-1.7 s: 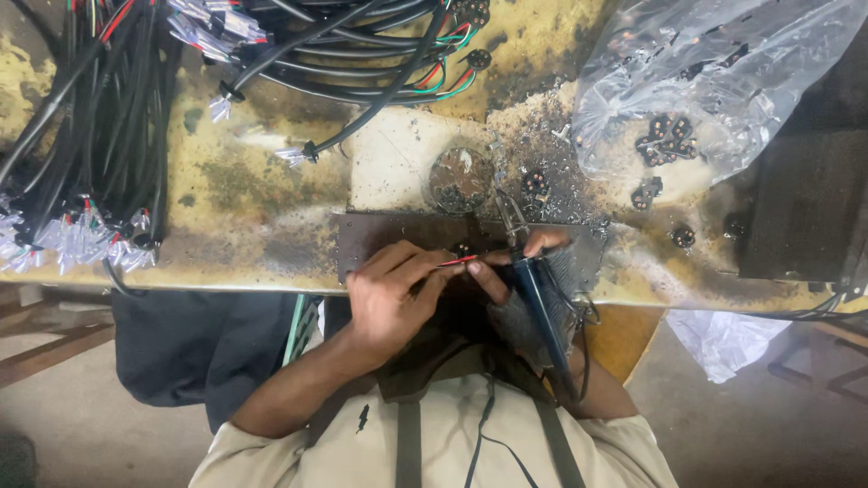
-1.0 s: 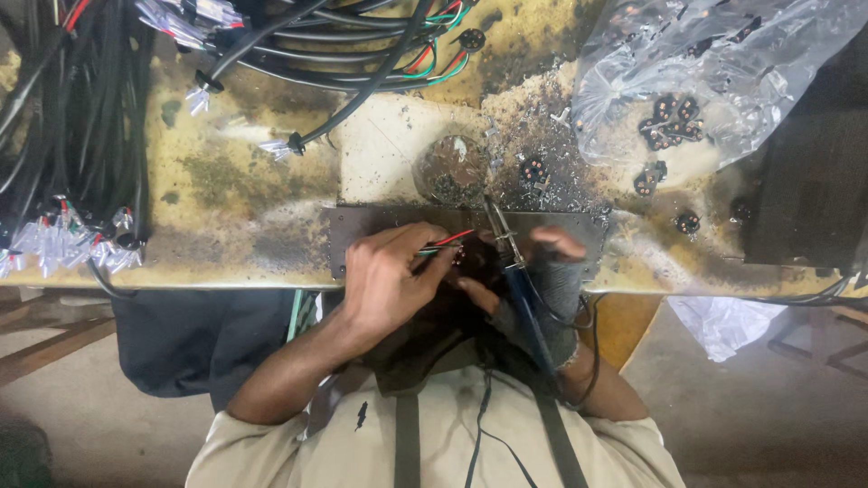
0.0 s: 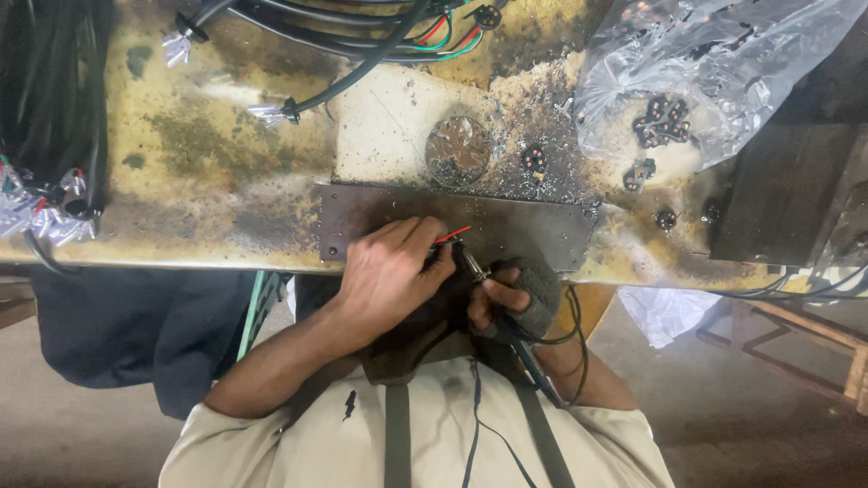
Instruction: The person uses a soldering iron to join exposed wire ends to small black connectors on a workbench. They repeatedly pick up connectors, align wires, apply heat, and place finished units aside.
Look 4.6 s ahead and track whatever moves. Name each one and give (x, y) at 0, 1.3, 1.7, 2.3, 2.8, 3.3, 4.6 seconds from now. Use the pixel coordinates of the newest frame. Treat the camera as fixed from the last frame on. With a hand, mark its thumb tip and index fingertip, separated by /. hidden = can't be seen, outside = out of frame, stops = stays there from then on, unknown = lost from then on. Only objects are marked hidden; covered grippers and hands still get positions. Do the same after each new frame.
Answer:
blue-handled soldering iron: (507, 323) (530, 315) (520, 308) (515, 312) (508, 284) (501, 279) (490, 281)
black cable with colored wires: (414, 258) (418, 254) (418, 254) (418, 252) (408, 255) (400, 256) (373, 212)
left hand: (445, 247)/(433, 240) (448, 254)/(434, 239) (447, 250)/(434, 238) (446, 247)/(432, 236) (445, 255)/(435, 234) (440, 246)/(438, 235) (406, 192)/(397, 189)
right hand: (492, 280)/(493, 287) (504, 278)/(512, 283) (489, 282)/(505, 271) (478, 280)/(479, 268) (466, 253)/(484, 248) (453, 246)/(499, 241) (441, 248)/(481, 237)

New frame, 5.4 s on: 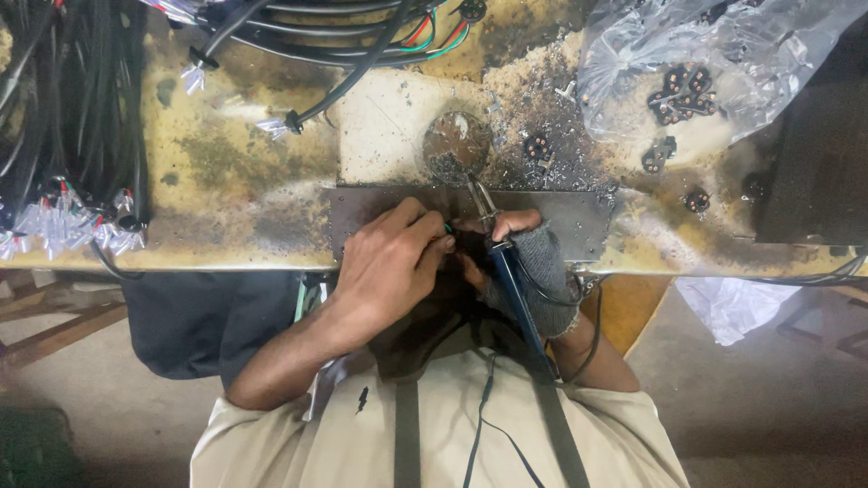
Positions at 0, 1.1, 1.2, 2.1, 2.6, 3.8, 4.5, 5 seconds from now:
blue-handled soldering iron: (507, 271) (564, 305) (538, 312) (550, 319) (557, 314) (666, 211) (592, 247) (570, 259)
black cable with colored wires: (414, 248) (432, 257) (432, 258) (430, 257) (431, 259) (431, 253) (435, 248) (431, 255)
left hand: (444, 240)/(436, 235) (469, 243)/(455, 242) (468, 243)/(454, 242) (466, 241)/(450, 238) (464, 244)/(449, 242) (465, 238)/(450, 236) (470, 230)/(453, 230) (465, 238)/(447, 239)
right hand: (491, 241)/(481, 228) (518, 278)/(533, 279) (513, 284)/(528, 281) (527, 281)/(540, 273) (523, 286)/(535, 278) (670, 151)/(708, 134) (578, 215)/(586, 196) (557, 219)/(565, 200)

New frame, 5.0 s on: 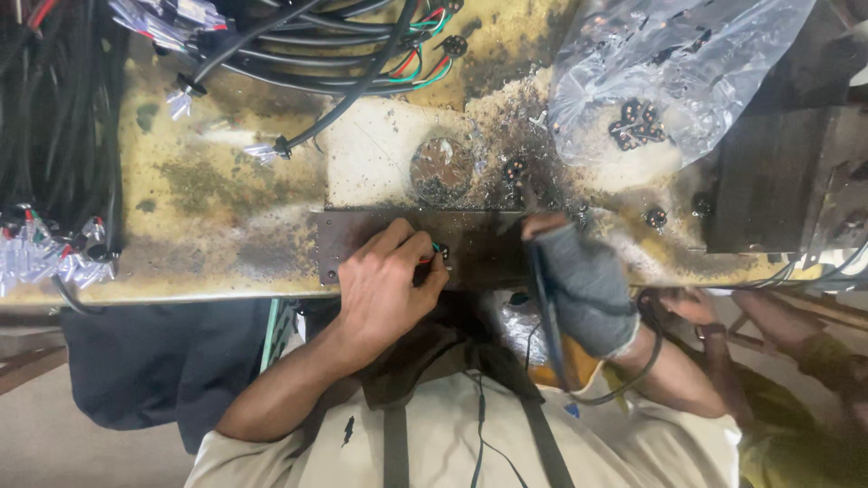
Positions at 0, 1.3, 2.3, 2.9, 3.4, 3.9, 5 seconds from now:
blue-handled soldering iron: (538, 275) (470, 274) (539, 257) (527, 273) (527, 263) (519, 272) (480, 289)
black cable with colored wires: (408, 277) outside outside outside outside outside hidden
black cable with colored wires: hidden hidden (399, 321) (420, 315) (407, 284) (394, 276) (390, 225)
left hand: (438, 259)/(422, 261) (43, 174)/outside (396, 329)/(395, 317) (431, 325)/(420, 319) (439, 273)/(455, 250) (425, 251)/(413, 244) (411, 205)/(398, 200)
right hand: (524, 238)/(531, 220) (440, 264)/(463, 248) (498, 224)/(535, 213) (482, 245)/(518, 230) (478, 245)/(519, 220) (468, 251)/(511, 232) (442, 281)/(467, 252)

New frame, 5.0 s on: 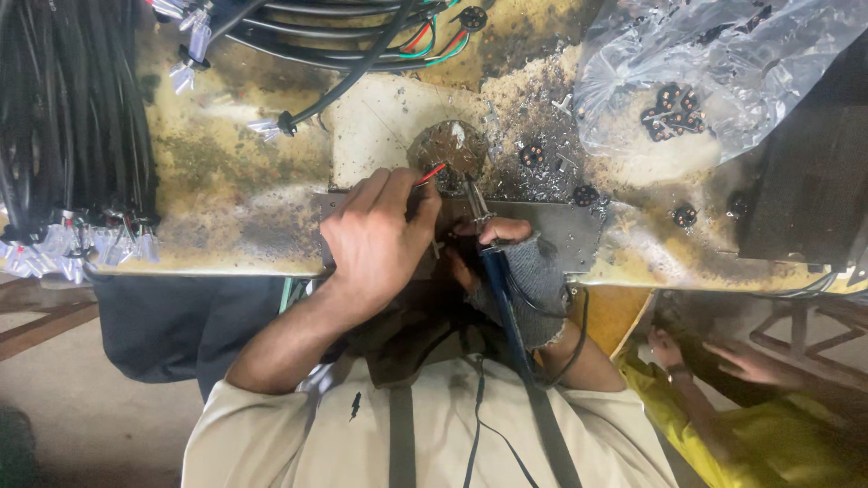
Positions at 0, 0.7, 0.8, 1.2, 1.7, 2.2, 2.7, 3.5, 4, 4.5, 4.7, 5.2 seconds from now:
blue-handled soldering iron: (496, 277) (539, 313) (516, 321) (549, 311) (543, 316) (551, 316) (555, 310) (502, 297) (521, 278) (530, 270) (525, 270) (517, 279)
black cable with colored wires: (407, 206) (423, 264) (425, 262) (430, 259) (432, 258) (433, 257) (432, 257) (419, 253) (413, 267) (414, 272) (410, 270) (405, 220)
left hand: (430, 186)/(417, 180) (452, 248)/(442, 240) (453, 247)/(441, 239) (458, 244)/(445, 239) (458, 244)/(444, 239) (461, 242)/(448, 237) (458, 242)/(445, 237) (443, 250)/(433, 235) (444, 251)/(442, 239) (442, 258)/(443, 247) (443, 247)/(439, 241) (429, 198)/(422, 199)
right hand: (458, 265)/(486, 238) (509, 277)/(533, 271) (505, 279)/(525, 273) (525, 272)/(541, 270) (523, 285)/(530, 293) (531, 278)/(536, 283) (527, 271)/(537, 272) (460, 257)/(447, 242) (470, 253)/(498, 248) (468, 244)/(492, 238) (464, 242)/(468, 243) (460, 246)/(485, 241)

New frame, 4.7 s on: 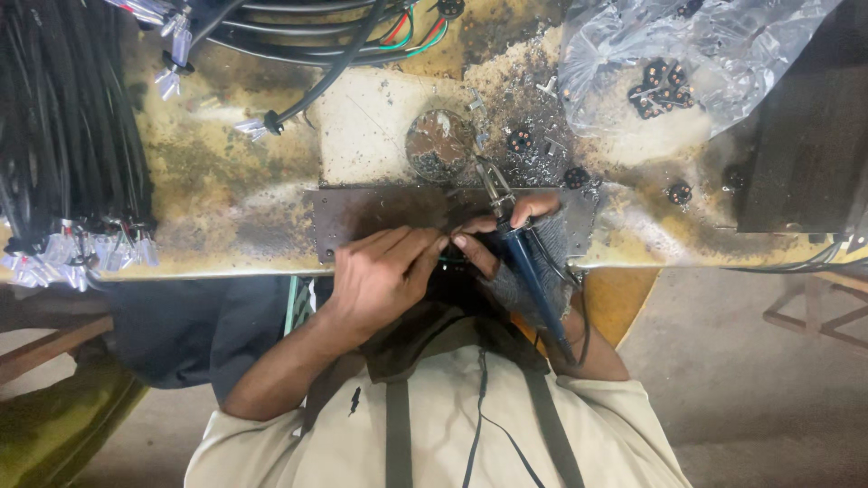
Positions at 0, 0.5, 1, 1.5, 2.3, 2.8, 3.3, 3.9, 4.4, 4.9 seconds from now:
blue-handled soldering iron: (522, 260) (514, 269) (490, 269) (491, 260) (522, 318) (519, 321) (533, 318) (537, 312) (533, 316) (598, 198)
black cable with colored wires: (407, 266) (398, 216) (404, 270) (414, 260) (422, 259) (421, 262) (421, 263) (419, 259) (416, 264) (422, 254)
left hand: (438, 241)/(434, 235) (422, 193)/(415, 195) (443, 247)/(442, 245) (440, 244)/(432, 236) (448, 245)/(434, 238) (447, 248)/(433, 244) (449, 248)/(432, 243) (444, 246)/(431, 238) (443, 247)/(426, 246) (449, 237)/(432, 237)
right hand: (460, 235)/(464, 236) (456, 240)/(481, 233) (446, 255)/(484, 227) (450, 252)/(476, 223) (497, 272)/(507, 281) (503, 282)/(512, 284) (506, 279)/(516, 287) (509, 252)/(515, 250) (502, 270)/(510, 274) (578, 149)/(612, 139)

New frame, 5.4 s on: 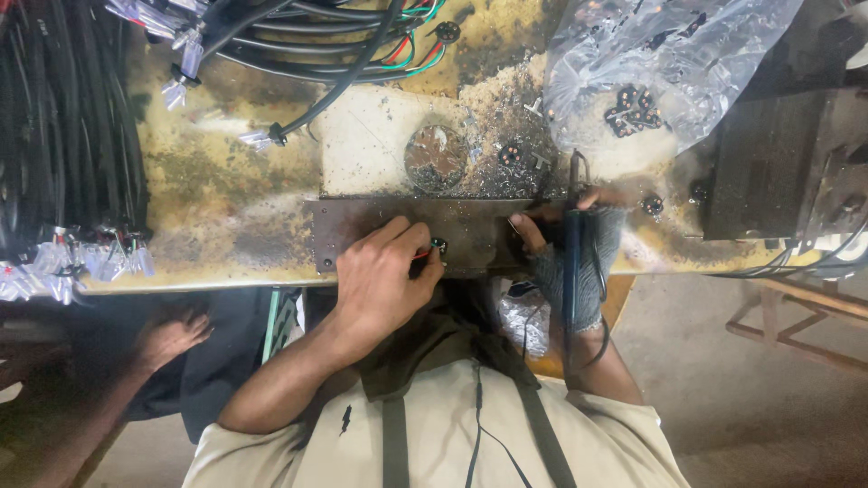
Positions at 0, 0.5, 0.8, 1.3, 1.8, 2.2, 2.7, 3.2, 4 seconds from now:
blue-handled soldering iron: (572, 251) (569, 250) (538, 262) (558, 255) (509, 284) (493, 286) (496, 281) (493, 280) (526, 268)
black cable with colored wires: (410, 270) (413, 269) (413, 271) (414, 277) (410, 283) (385, 282) (308, 79) stops
black cable with colored wires: hidden hidden hidden hidden hidden hidden hidden outside (415, 283)
small round black connector: (535, 206) (525, 212) (522, 214) (518, 217) (457, 246) (448, 248) (448, 242) (437, 244) (437, 244)
left hand: (434, 253)/(418, 253) (437, 253)/(421, 251) (439, 253)/(422, 253) (440, 258)/(423, 259) (433, 266)/(420, 263) (419, 269)/(388, 246) (185, 159)/(117, 93) (95, 162)/(83, 172) (444, 278)/(432, 273)
right hand: (523, 222)/(558, 211) (532, 215)/(573, 204) (530, 227)/(525, 214) (534, 230)/(542, 202) (455, 256)/(501, 240) (448, 262)/(487, 246) (447, 247)/(482, 234) (448, 248)/(485, 235) (463, 264)/(500, 249)

